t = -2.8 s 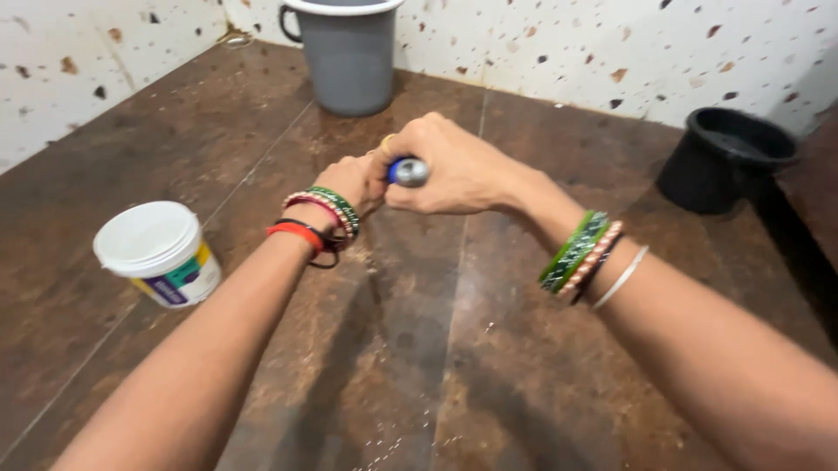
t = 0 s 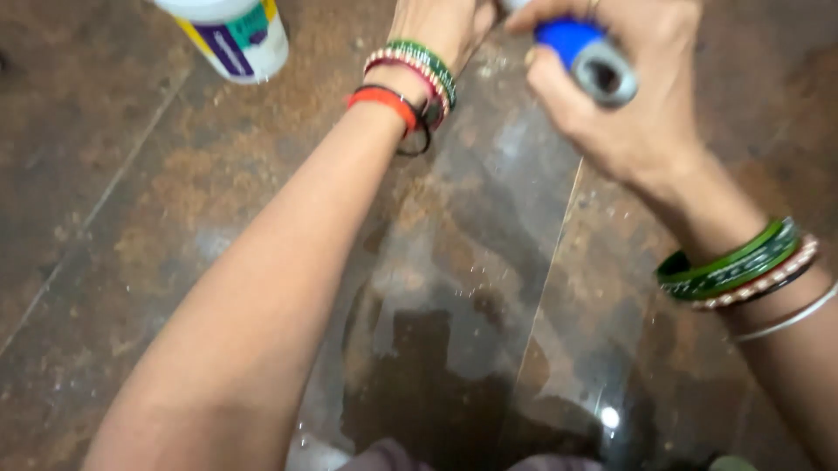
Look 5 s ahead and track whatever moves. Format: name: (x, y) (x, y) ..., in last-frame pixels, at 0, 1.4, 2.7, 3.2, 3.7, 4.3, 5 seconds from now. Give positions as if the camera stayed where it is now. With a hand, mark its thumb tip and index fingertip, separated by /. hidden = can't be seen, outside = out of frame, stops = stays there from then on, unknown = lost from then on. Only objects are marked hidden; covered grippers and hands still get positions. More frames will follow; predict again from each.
long-handled scrub brush with turquoise head: (530, 16) (522, 11) (481, 17) (493, 20) (550, 30) (508, 28) (500, 24)
right hand: (545, 55)/(540, 36) (621, 62)/(596, 30) (542, 85)/(523, 74) (553, 83)/(532, 73) (642, 92)/(624, 69) (550, 102)/(537, 92) (535, 110)/(522, 101)

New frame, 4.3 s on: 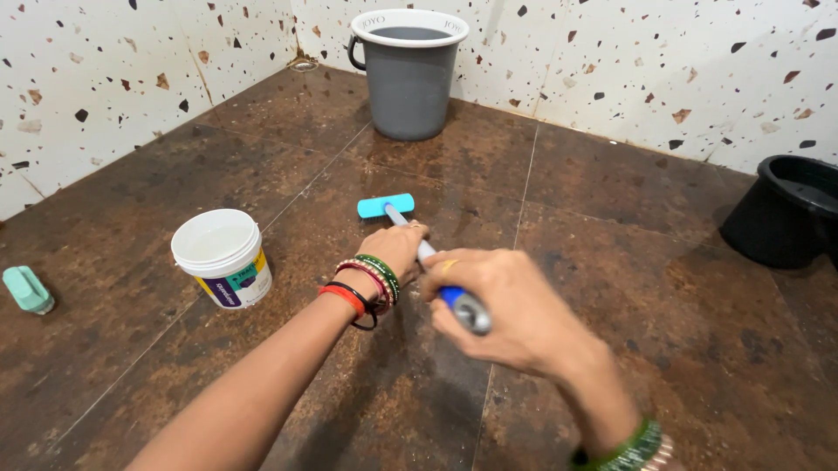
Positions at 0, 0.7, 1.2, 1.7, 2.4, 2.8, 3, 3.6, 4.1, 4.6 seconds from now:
long-handled scrub brush with turquoise head: (426, 253) (422, 249) (440, 255) (425, 254) (418, 230) (424, 221) (407, 219) (518, 192) (520, 188) (560, 174)
left hand: (414, 265)/(420, 238) (415, 257)/(424, 228) (426, 262)/(418, 246) (414, 262)/(401, 245) (413, 244)/(394, 226) (417, 237)/(397, 222) (408, 233)/(389, 212) (487, 219)/(481, 200) (484, 208)/(484, 189) (515, 202)/(518, 178)
right hand: (442, 305)/(435, 299) (435, 311)/(427, 304) (478, 304)/(467, 295) (460, 295)/(449, 276) (452, 238)/(445, 235) (453, 215)/(446, 215) (441, 220)/(431, 217) (665, 53)/(664, 95) (614, 109)/(619, 139) (662, 61)/(663, 96)

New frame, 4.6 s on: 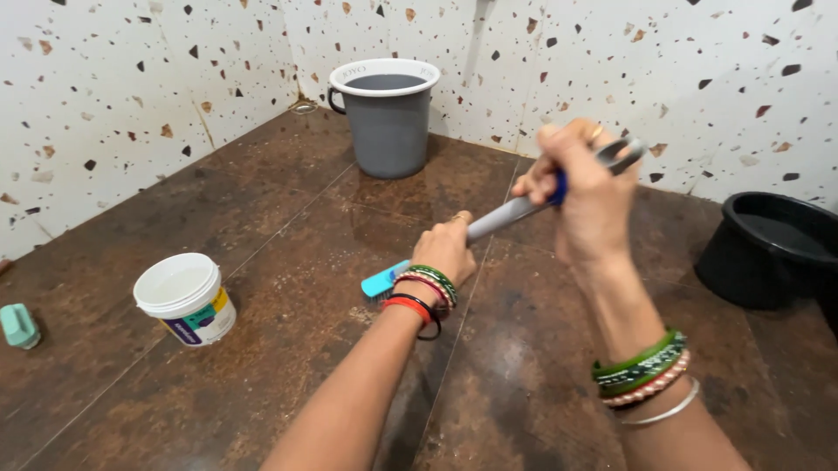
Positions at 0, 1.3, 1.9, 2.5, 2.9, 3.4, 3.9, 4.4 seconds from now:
long-handled scrub brush with turquoise head: (491, 224) (497, 226) (423, 252) (459, 238) (455, 237) (356, 271) (485, 228) (398, 260)
left hand: (465, 247)/(469, 223) (461, 257)/(461, 237) (383, 278)/(376, 265) (421, 260)/(424, 246) (411, 261)/(414, 250) (310, 299)/(309, 284) (445, 264)/(450, 246) (374, 282)/(376, 264)
right hand: (548, 131)/(551, 162) (576, 117)/(583, 149) (502, 168)/(519, 200) (530, 160)/(544, 187) (518, 169)/(530, 197) (412, 198)/(430, 221) (514, 135)/(530, 165) (419, 199)/(433, 222)

